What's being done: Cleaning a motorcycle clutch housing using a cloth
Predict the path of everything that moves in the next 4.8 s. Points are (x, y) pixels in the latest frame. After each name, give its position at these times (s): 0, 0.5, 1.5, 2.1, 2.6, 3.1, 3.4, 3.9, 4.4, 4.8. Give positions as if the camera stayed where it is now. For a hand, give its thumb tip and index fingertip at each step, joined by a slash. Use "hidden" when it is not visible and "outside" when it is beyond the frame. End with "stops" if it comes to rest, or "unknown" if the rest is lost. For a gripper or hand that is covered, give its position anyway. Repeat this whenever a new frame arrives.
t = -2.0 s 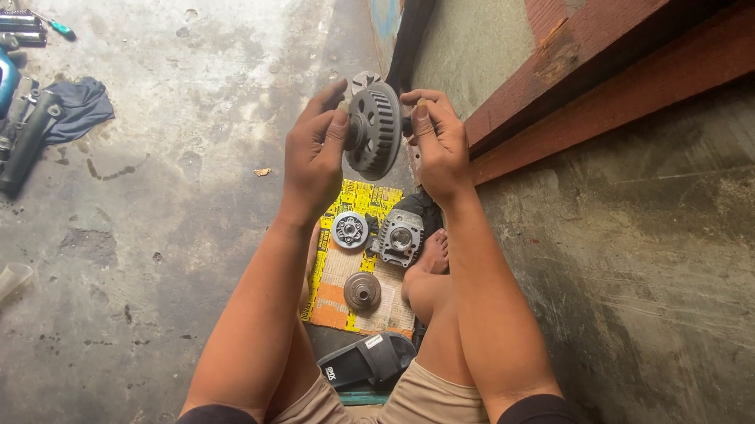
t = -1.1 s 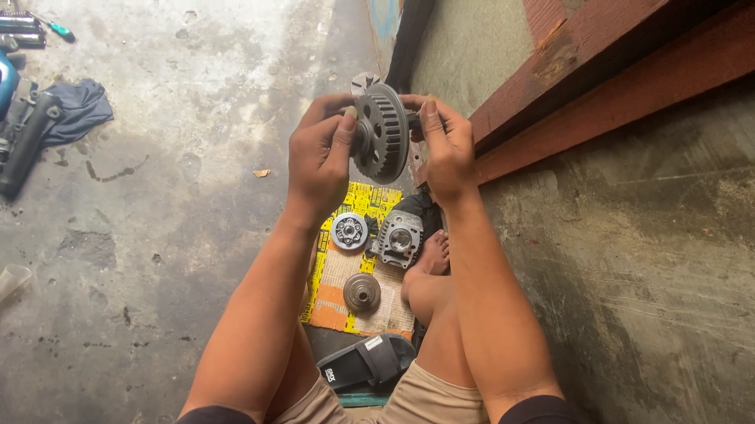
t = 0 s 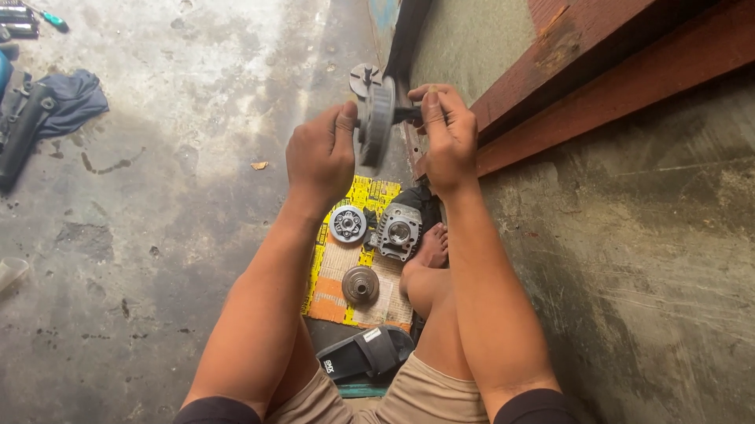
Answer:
black cloth: (406, 114) (418, 118) (406, 115) (420, 117) (409, 113) (367, 132) (360, 125) (365, 127) (358, 120) (368, 130)
left hand: (345, 102)/(354, 145) (350, 102)/(361, 148) (345, 107)/(358, 144) (357, 119)/(364, 140) (335, 96)/(342, 147) (354, 111)/(362, 158) (345, 109)/(351, 141) (359, 118)/(365, 148) (342, 108)/(343, 141) (361, 118)/(361, 148)
right hand: (429, 89)/(403, 114) (430, 89)/(408, 121) (429, 98)/(407, 107) (431, 96)/(411, 105) (428, 91)/(412, 131) (435, 90)/(414, 127) (427, 98)/(407, 116) (433, 96)/(415, 105) (431, 95)/(411, 109) (433, 98)/(414, 111)

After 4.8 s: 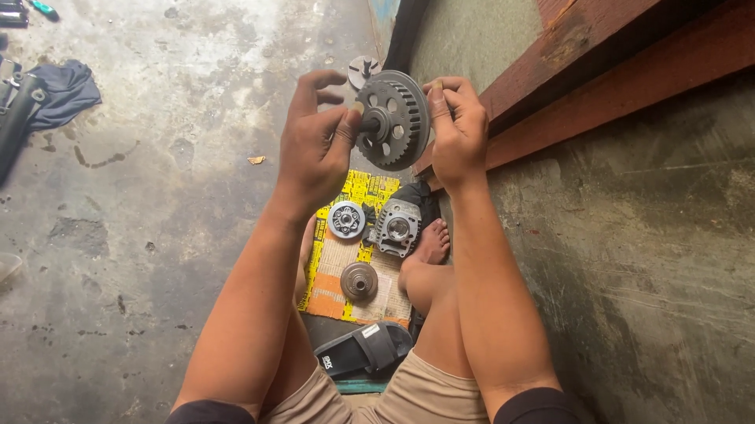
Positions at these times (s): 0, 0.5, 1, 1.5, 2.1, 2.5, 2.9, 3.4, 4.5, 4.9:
left hand: (362, 113)/(362, 143) (358, 114)/(358, 149) (336, 94)/(344, 148) (364, 117)/(365, 154) (351, 105)/(355, 131) (362, 114)/(361, 149) (347, 98)/(341, 145) (362, 111)/(354, 150) (360, 114)/(368, 145) (344, 100)/(339, 143)
right hand: (436, 92)/(417, 106) (436, 91)/(419, 105) (435, 88)/(419, 130) (441, 90)/(421, 98) (438, 92)/(420, 110) (442, 88)/(421, 99) (432, 89)/(414, 114) (440, 88)/(418, 100) (438, 93)/(418, 110) (436, 89)/(417, 106)

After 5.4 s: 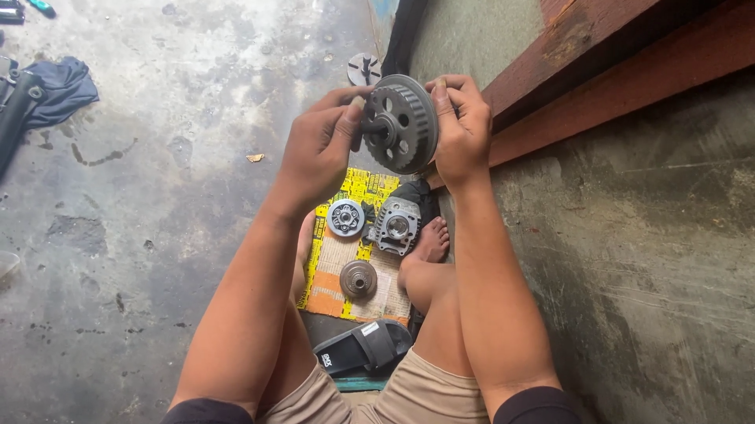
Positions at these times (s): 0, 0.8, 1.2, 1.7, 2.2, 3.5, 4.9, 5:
grey ribbed clutch hub: (400, 124) (400, 123) (395, 128) (399, 123) (395, 114) (394, 117) (345, 114) (341, 106)
black cloth: (372, 127) (371, 128) (364, 122) (372, 128) (364, 120) (366, 124) (315, 110) (312, 109)
left hand: (358, 111)/(370, 141) (358, 112)/(367, 142) (347, 101)/(339, 150) (357, 111)/(359, 154) (347, 103)/(348, 140) (350, 101)/(361, 155) (354, 105)/(335, 117) (362, 110)/(335, 115)
right hand: (440, 90)/(418, 101) (442, 87)/(419, 100) (434, 91)/(413, 107) (441, 89)/(420, 101) (439, 91)/(419, 101) (441, 84)/(416, 118) (382, 87)/(355, 117) (380, 90)/(354, 123)

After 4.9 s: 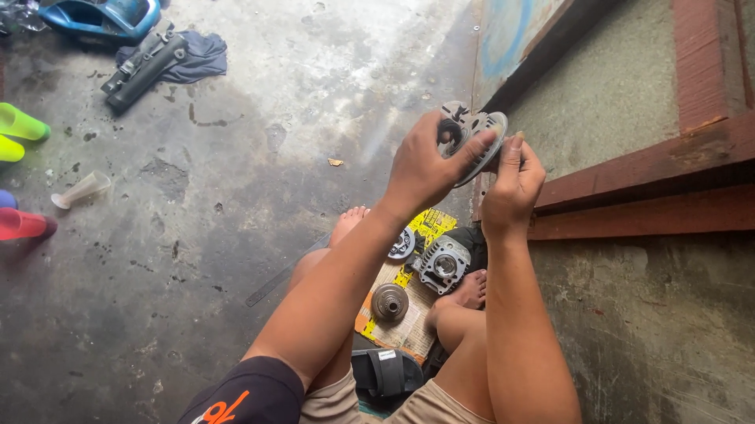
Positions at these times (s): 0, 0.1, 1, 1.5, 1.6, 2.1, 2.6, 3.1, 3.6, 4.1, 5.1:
grey ribbed clutch hub: (475, 144) (474, 136) (461, 134) (458, 135) (458, 135) (457, 132) (444, 128) (409, 122) (414, 126) (421, 131) (421, 133)
black cloth: (449, 131) (448, 129) (466, 146) (468, 152) (468, 151) (465, 153) (452, 154) (466, 146) (496, 153) (490, 147) (479, 124)
left hand: (494, 139)/(459, 142) (499, 146)/(459, 141) (457, 106)/(449, 123) (456, 110)/(446, 120) (454, 111)/(445, 120) (450, 110)/(441, 120) (422, 97)/(428, 106) (376, 92)/(386, 104) (370, 99)/(402, 95) (375, 102)/(414, 99) (379, 106)/(413, 101)
right hand: (521, 132)/(480, 149) (519, 134)/(479, 154) (477, 144)/(459, 166) (466, 145)/(455, 165) (465, 145)/(455, 166) (459, 148)/(454, 165) (453, 153)/(451, 174) (493, 156)/(487, 181) (483, 142)/(502, 144) (483, 144)/(497, 139) (503, 138)/(495, 139)

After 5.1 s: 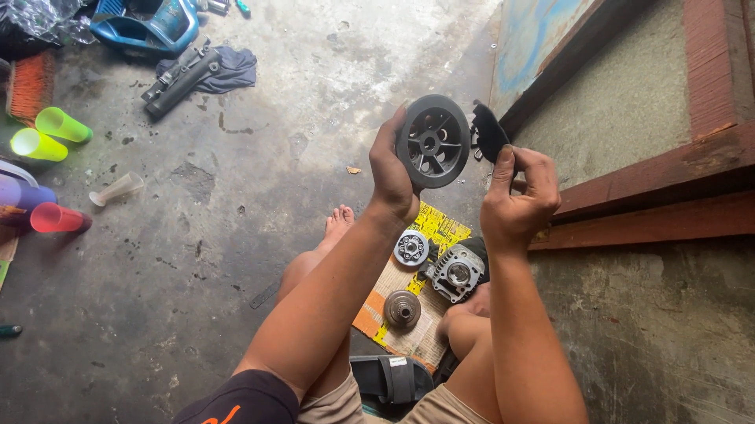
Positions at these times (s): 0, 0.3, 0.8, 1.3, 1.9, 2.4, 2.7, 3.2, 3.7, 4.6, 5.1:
grey ribbed clutch hub: (432, 141) (436, 147) (440, 156) (442, 141) (438, 134) (430, 149) (432, 150) (437, 144) (446, 143) (443, 145) (426, 141)
black cloth: (490, 133) (496, 133) (476, 148) (459, 169) (459, 160) (480, 160) (537, 158) (445, 158) (451, 161) (447, 161) (433, 163)
left hand: (391, 114)/(425, 110) (401, 115)/(436, 115) (463, 131)/(442, 126) (448, 137)/(432, 122) (437, 129)/(437, 112) (434, 128)/(428, 122) (407, 117)/(430, 122) (413, 117)/(438, 119) (431, 122)/(450, 126) (424, 118)/(444, 131) (403, 112)/(425, 119)
right hand: (513, 147)/(505, 149) (514, 152)/(508, 151) (464, 155)/(486, 151) (488, 154)/(490, 150) (469, 151)/(468, 150) (542, 142)/(495, 151) (555, 151)/(524, 173) (439, 170)/(445, 162) (437, 167)/(451, 144) (434, 169)/(450, 141) (432, 171)/(439, 144)

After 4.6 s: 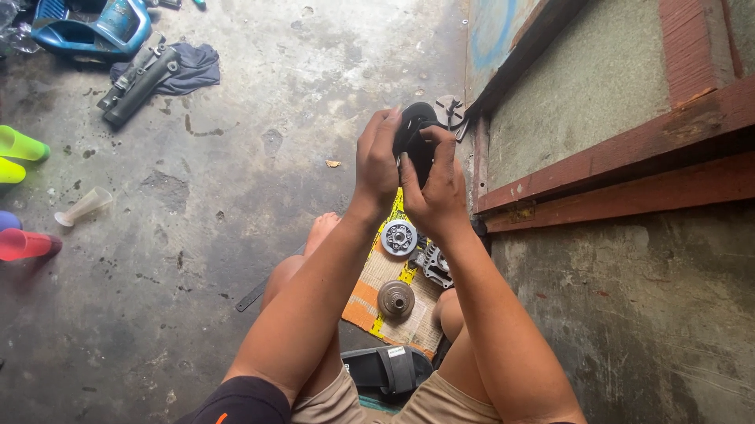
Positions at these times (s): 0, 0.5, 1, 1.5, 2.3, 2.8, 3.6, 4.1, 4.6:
grey ribbed clutch hub: (414, 134) (397, 131) (396, 129) (408, 138) (414, 143) (412, 141) (411, 141) (414, 141) (430, 146)
black cloth: (420, 151) (405, 154) (402, 154) (425, 137) (411, 148) (406, 147) (467, 147) (507, 134) (458, 116)
left hand: (391, 108)/(414, 119) (369, 104)/(394, 109) (373, 104)/(398, 112) (411, 112)/(427, 116) (390, 119)/(411, 126) (386, 116)/(409, 120) (362, 114)/(401, 112) (365, 115)/(406, 112) (389, 117)/(428, 119)
right hand: (407, 160)/(420, 129) (405, 163)/(408, 134) (393, 166)/(409, 131) (412, 163)/(427, 129) (403, 168)/(411, 132) (398, 168)/(407, 133) (492, 147)/(513, 129) (531, 147)/(561, 129) (466, 149)/(473, 112)

